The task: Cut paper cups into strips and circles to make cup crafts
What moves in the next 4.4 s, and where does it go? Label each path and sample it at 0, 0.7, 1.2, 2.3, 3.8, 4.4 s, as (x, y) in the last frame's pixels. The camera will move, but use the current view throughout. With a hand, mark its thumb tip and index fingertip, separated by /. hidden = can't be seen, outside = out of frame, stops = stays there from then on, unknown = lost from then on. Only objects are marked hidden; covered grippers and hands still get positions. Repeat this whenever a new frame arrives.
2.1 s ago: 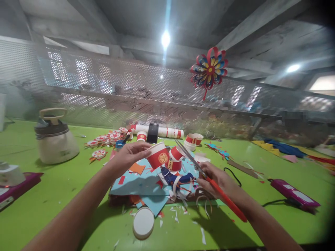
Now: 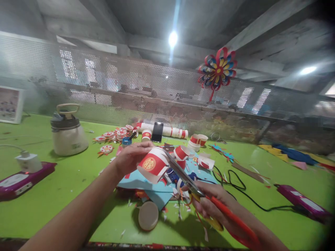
red and white paper cup strip: (154, 165) (165, 146) (155, 144) (153, 148) (153, 150) (156, 152)
large scissors with red and yellow handles: (198, 193) (189, 170) (183, 177) (181, 181) (182, 183) (183, 185)
left hand: (151, 151)/(153, 152) (162, 143)/(170, 160) (155, 141)/(157, 143) (156, 144)/(159, 148) (156, 151)/(153, 163) (155, 143)/(157, 142)
right hand: (199, 200)/(188, 201) (183, 168)/(181, 180) (177, 178)/(171, 177) (176, 184)/(169, 179) (179, 187)/(170, 182) (180, 192)/(173, 185)

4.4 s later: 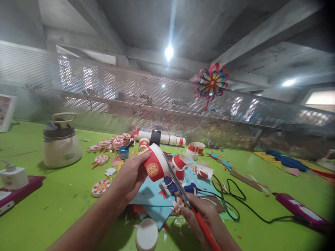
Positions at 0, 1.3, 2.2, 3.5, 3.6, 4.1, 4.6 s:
red and white paper cup strip: (156, 163) (156, 166) (156, 167) (160, 172) (160, 173) (164, 177) hidden
large scissors with red and yellow handles: (185, 198) (185, 198) (183, 198) (188, 202) stops
left hand: (154, 153)/(157, 153) (155, 154)/(160, 154) (158, 156)/(162, 156) (160, 160)/(166, 160) (162, 162)/(168, 163) (167, 166)/(173, 171) unknown
right hand: (181, 206)/(173, 198) (180, 208)/(174, 206) (178, 207)/(175, 208) (190, 211)/(175, 203) (190, 211)/(177, 205) (188, 210)/(178, 206) (184, 211)/(174, 203)

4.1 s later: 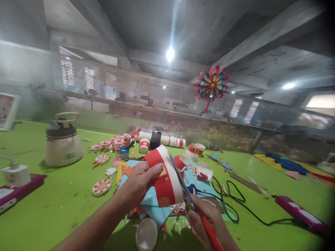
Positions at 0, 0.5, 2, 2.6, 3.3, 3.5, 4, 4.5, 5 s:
red and white paper cup strip: (165, 176) hidden (164, 177) (164, 179) (164, 179) (164, 178) (167, 183) (167, 186) (167, 187)
large scissors with red and yellow handles: (191, 203) (188, 203) (189, 202) (189, 203) (187, 205) (186, 203) (188, 201) (188, 197) (188, 196)
right hand: (187, 210)/(178, 206) (184, 210)/(173, 203) (185, 210)/(175, 206) (185, 209)/(174, 205) (183, 209)/(171, 207) (182, 208)/(171, 211) (184, 203)/(174, 210) (186, 202)/(182, 216) (184, 197)/(176, 204)

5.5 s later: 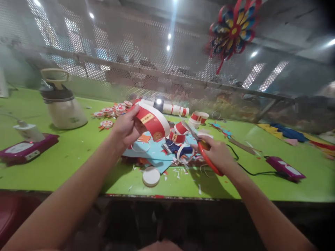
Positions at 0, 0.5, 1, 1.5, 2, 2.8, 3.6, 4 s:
red and white paper cup strip: (152, 120) (121, 137) (131, 182) (130, 187) (125, 190) (135, 203) (143, 191) (154, 201)
large scissors with red and yellow handles: (201, 144) (219, 155) (218, 159) (222, 164) stops
round white paper cup base: (151, 176) (151, 176) (151, 176) (151, 177) (163, 170) (146, 177) (153, 165) (161, 166)
left hand: (140, 106)/(149, 105) (122, 127)/(128, 127) (129, 206)/(148, 197) (129, 211)/(144, 197) (113, 210)/(130, 206) (111, 222)/(134, 217) (135, 175)/(128, 174) (161, 163)/(161, 160)
right hand: (194, 144)/(196, 138) (220, 157)/(219, 149) (221, 156)/(221, 154) (157, 183)/(155, 177) (159, 180)/(154, 161) (141, 186)/(139, 171) (149, 178)/(147, 159) (160, 180)/(157, 159)

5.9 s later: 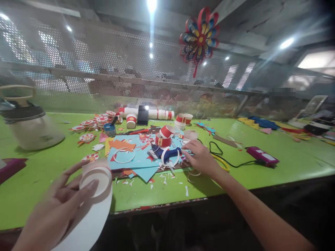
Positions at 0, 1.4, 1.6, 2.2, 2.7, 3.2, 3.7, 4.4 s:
red and white paper cup strip: (93, 213) (143, 173) (143, 172) (146, 169) (119, 168) (118, 150) (131, 179) (136, 172)
round white paper cup base: (96, 183) (149, 163) (149, 162) (151, 160) (126, 153) (130, 143) (141, 168) (145, 155)
blue glue gun: (167, 153) (180, 131) stops
clear pen: hidden hidden hidden hidden hidden (176, 141) (181, 136) (169, 149)
left hand: (106, 179)/(94, 161) (152, 157)/(147, 149) (152, 158)/(147, 150) (154, 159)/(152, 155) (129, 149)/(122, 137) (130, 139)/(124, 131) (140, 167)/(139, 162) (144, 154)/(144, 157)
right hand: (182, 153)/(181, 154) (183, 132)/(182, 128) (183, 133)/(182, 129) (172, 138)/(172, 134) (180, 137)/(180, 139) (177, 137)/(176, 138) (178, 137)/(177, 141) (171, 145)/(171, 151)

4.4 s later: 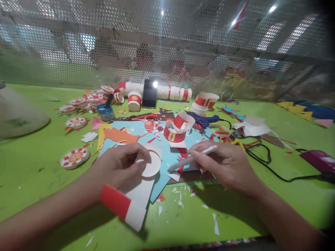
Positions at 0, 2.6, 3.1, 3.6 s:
red and white paper cup strip: (133, 197) hidden (151, 172) (151, 172)
clear pen: (193, 158) (194, 152) stops
right hand: (197, 153)/(195, 162) (196, 147)/(193, 147) unknown

